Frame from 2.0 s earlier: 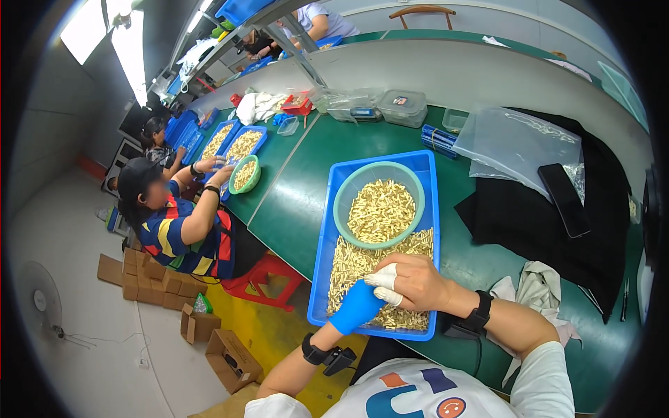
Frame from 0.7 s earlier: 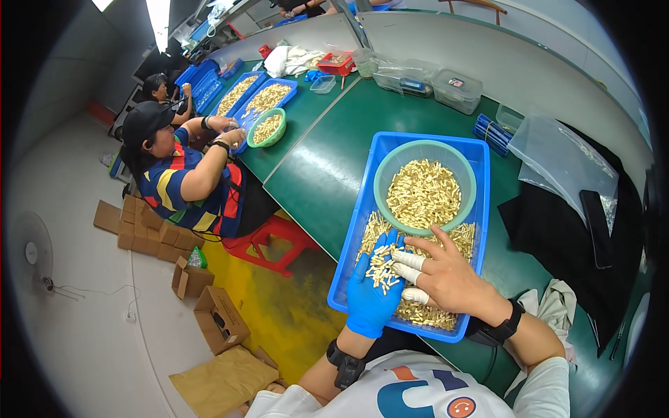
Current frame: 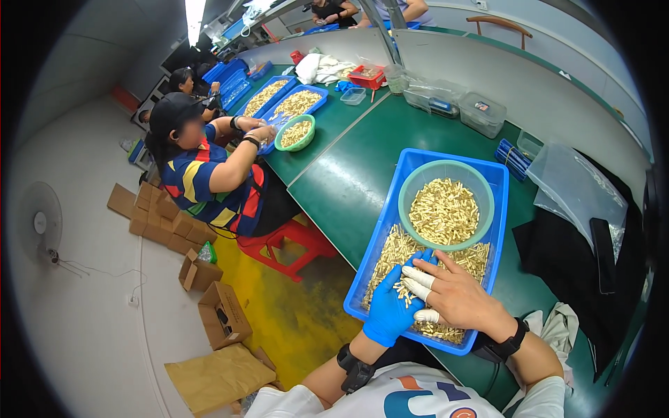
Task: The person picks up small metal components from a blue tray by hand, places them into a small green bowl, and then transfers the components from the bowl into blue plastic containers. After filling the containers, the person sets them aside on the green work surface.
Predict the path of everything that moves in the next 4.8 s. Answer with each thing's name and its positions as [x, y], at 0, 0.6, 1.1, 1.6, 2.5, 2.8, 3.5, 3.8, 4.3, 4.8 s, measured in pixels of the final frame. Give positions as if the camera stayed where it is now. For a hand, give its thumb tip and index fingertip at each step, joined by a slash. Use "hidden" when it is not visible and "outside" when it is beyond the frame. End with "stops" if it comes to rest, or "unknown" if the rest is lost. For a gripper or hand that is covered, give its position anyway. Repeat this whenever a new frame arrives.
handful of small brass components: [405, 289] [399, 275] [404, 285] [406, 286] [403, 281] [403, 282] [407, 288] [399, 277] [402, 276] hidden
left hand: [395, 268]/[420, 254] [377, 265]/[399, 245] [386, 267]/[412, 250] [393, 266]/[416, 249] [386, 267]/[410, 249] [384, 266]/[408, 247] [390, 266]/[416, 250] [378, 267]/[402, 247] [381, 264]/[404, 244] [397, 205]/[418, 202]
right hand: [418, 319]/[410, 284] [423, 306]/[414, 279] [418, 311]/[409, 279] [419, 308]/[413, 272] [420, 304]/[414, 270] [420, 302]/[414, 270] [417, 305]/[409, 276] [419, 308]/[411, 276] [425, 293]/[422, 261] [436, 293]/[432, 273]

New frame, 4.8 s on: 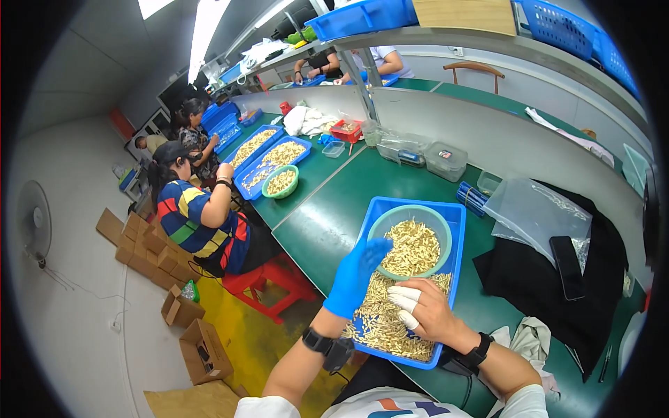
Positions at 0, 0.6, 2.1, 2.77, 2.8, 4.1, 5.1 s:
handful of small brass components: hidden hidden [402, 318] [395, 317] [394, 316] [377, 312] [378, 316]
left hand: [363, 243]/[382, 240] [413, 340]/[404, 332] [405, 308]/[410, 301] [402, 304]/[411, 303] [398, 301]/[407, 299] [362, 298]/[383, 281] [360, 300]/[385, 282]
right hand: [398, 313]/[393, 296] [400, 310]/[393, 301] [402, 310]/[397, 299] [403, 308]/[397, 297] [403, 308]/[397, 297] [389, 330]/[383, 304] [385, 337]/[377, 311]

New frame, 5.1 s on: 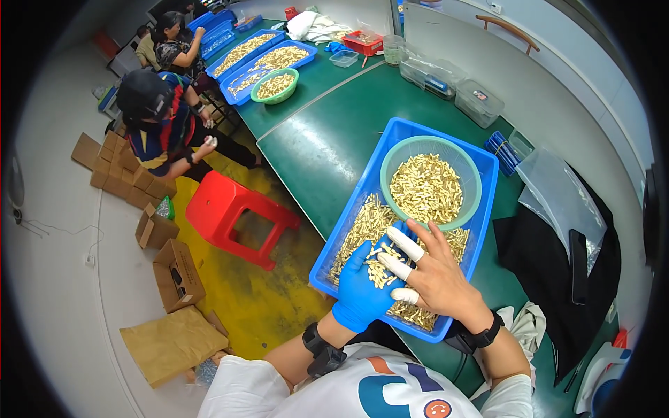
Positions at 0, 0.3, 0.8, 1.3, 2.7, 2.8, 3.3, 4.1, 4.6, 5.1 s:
handful of small brass components: [383, 266] [381, 266] [380, 266] [389, 230] hidden hidden hidden hidden hidden hidden
handful of small brass components: hidden hidden hidden hidden [396, 273] [389, 265] [383, 262] [385, 264] [383, 269] [389, 271]
left hand: [364, 244]/[397, 225] [366, 244]/[398, 225] [368, 242]/[400, 222] [371, 206]/[399, 189] [407, 257]/[414, 263] [389, 242]/[408, 246] [367, 238]/[398, 226] [367, 239]/[399, 224] [365, 241]/[402, 229] [374, 242]/[407, 232]

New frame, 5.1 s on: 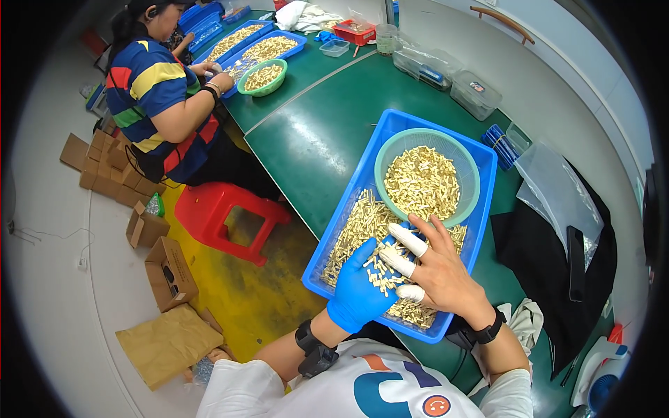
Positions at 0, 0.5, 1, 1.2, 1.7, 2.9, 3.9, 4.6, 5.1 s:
left hand: [370, 240]/[403, 229] [365, 241]/[399, 227] [364, 239]/[398, 223] [361, 237]/[394, 218] [365, 241]/[395, 222] [364, 238]/[396, 224] [394, 299]/[380, 289] [426, 312]/[429, 299] [384, 241]/[408, 236]
right hand: [393, 296]/[384, 256] [401, 281]/[396, 241] [418, 267]/[415, 229] [425, 270]/[416, 235] [408, 283]/[402, 259] [408, 274]/[401, 244] [433, 252]/[429, 232] stops

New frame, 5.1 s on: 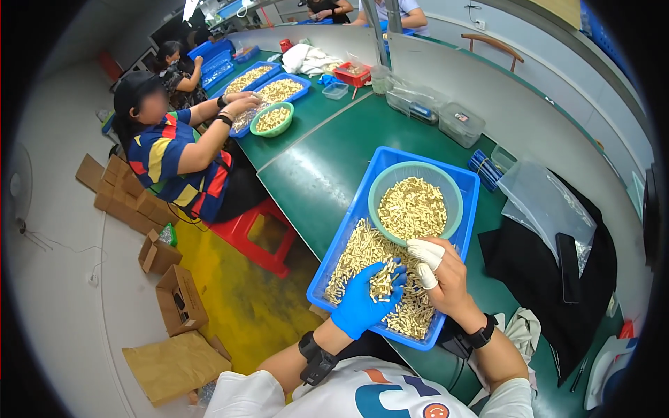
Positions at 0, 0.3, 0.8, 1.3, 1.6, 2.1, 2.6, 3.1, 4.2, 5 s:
handful of small brass components: [383, 282] [381, 283] [376, 285] [404, 278] [399, 284] [386, 287] [378, 285] stops
left hand: [379, 262]/[401, 257] [367, 263]/[394, 250] [374, 265]/[402, 254] [402, 267]/[411, 247] [405, 278]/[410, 253] [376, 262]/[407, 248] [365, 262]/[394, 246] [363, 260]/[388, 240] [362, 261]/[390, 244] [364, 263]/[391, 249]
right hand: [419, 266]/[413, 251] [404, 284]/[399, 267] [391, 316]/[378, 297] [410, 295]/[408, 270] [409, 289]/[408, 266] [387, 318]/[383, 284] [389, 310]/[383, 280] [401, 293]/[398, 272] [400, 297]/[395, 275] [406, 284]/[396, 260]

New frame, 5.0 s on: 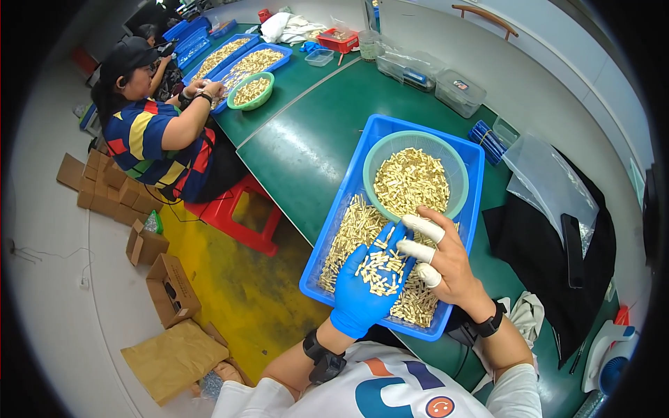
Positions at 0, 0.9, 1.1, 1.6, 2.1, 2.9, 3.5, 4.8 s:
handful of small brass components: [380, 269] [392, 206] hidden hidden hidden hidden hidden hidden
left hand: [360, 246]/[390, 229] [378, 179]/[401, 171] [410, 182]/[409, 170] [421, 299]/[417, 276] [424, 325]/[413, 315] [359, 240]/[387, 224] [365, 246]/[394, 231] [346, 248]/[371, 226]
right hand: [413, 272]/[398, 243] [441, 240]/[426, 223] [450, 235]/[435, 218] [447, 237]/[430, 219] [445, 238]/[429, 222] [411, 275]/[402, 249] [388, 299]/[374, 262] [389, 287]/[388, 237]

